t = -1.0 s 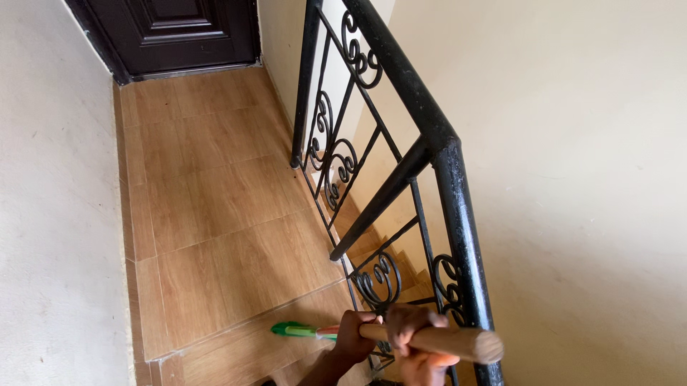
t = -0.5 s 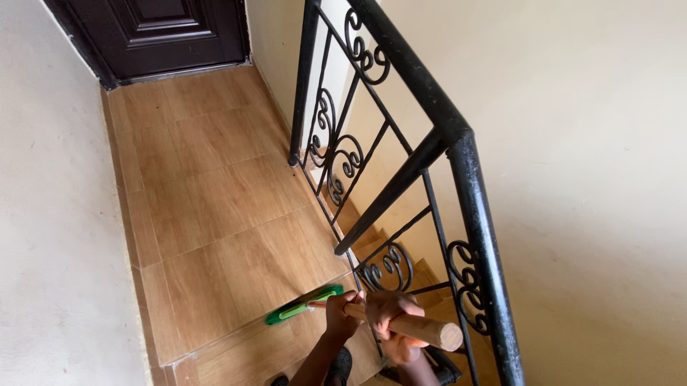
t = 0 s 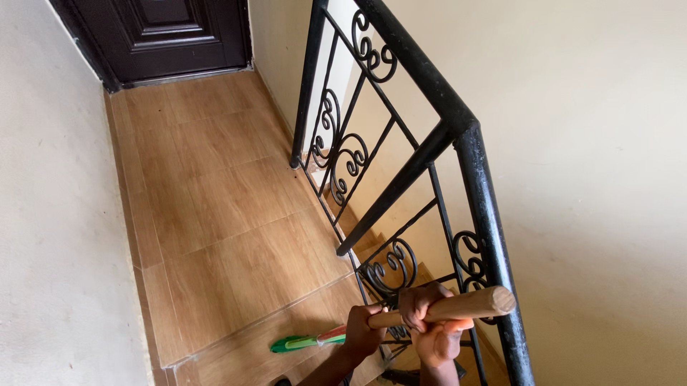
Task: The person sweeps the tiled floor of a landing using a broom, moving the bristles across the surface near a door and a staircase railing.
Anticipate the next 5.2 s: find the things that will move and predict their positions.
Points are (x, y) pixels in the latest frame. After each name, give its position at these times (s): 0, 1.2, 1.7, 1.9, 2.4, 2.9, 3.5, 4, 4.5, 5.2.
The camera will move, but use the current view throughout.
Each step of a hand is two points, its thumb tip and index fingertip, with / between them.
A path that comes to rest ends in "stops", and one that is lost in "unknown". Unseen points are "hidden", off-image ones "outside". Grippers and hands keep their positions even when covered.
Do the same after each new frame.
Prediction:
broom with green head and wooden handle: (379, 321) (401, 322) (394, 299) (402, 310) (411, 330) (407, 322) (407, 309) (407, 320) (419, 333) (419, 325)
left hand: (387, 314)/(379, 325) (407, 317)/(394, 327) (402, 289)/(388, 303) (408, 303)/(397, 317) (415, 343)/(405, 337) (420, 331)/(405, 332) (419, 318)/(426, 317) (412, 319)/(399, 329) (421, 329)/(408, 339) (427, 324)/(413, 327)
right hand: (460, 328)/(421, 316) (513, 326)/(457, 321) (477, 326)/(437, 311) (482, 331)/(446, 310) (494, 364)/(460, 345) (463, 349)/(440, 323) (433, 317)/(438, 296) (486, 313)/(469, 298) (512, 365)/(478, 339) (469, 369)/(448, 341)

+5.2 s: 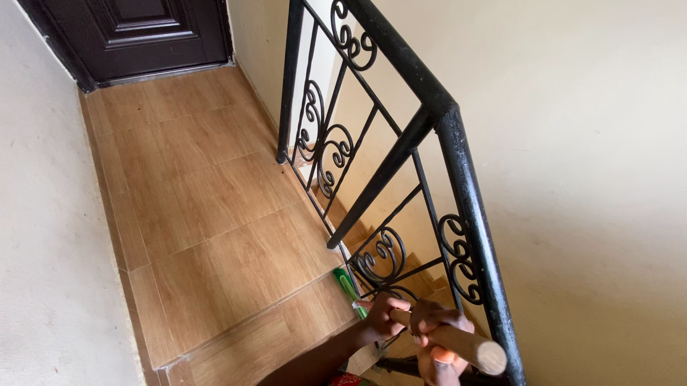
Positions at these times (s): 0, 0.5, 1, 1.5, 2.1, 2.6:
broom with green head and wooden handle: (399, 315) (392, 305) (381, 315) (394, 294) (372, 304) (299, 317)
left hand: (409, 314)/(396, 318) (405, 304)/(399, 308) (383, 317)/(377, 321) (409, 301)/(399, 304) (383, 306)/(373, 316) (309, 324)/(305, 325)
right hand: (444, 355)/(425, 328) (427, 327)/(411, 304) (482, 293)/(454, 283) (428, 303)/(418, 285) (421, 304)/(408, 278) (354, 290)/(341, 273)

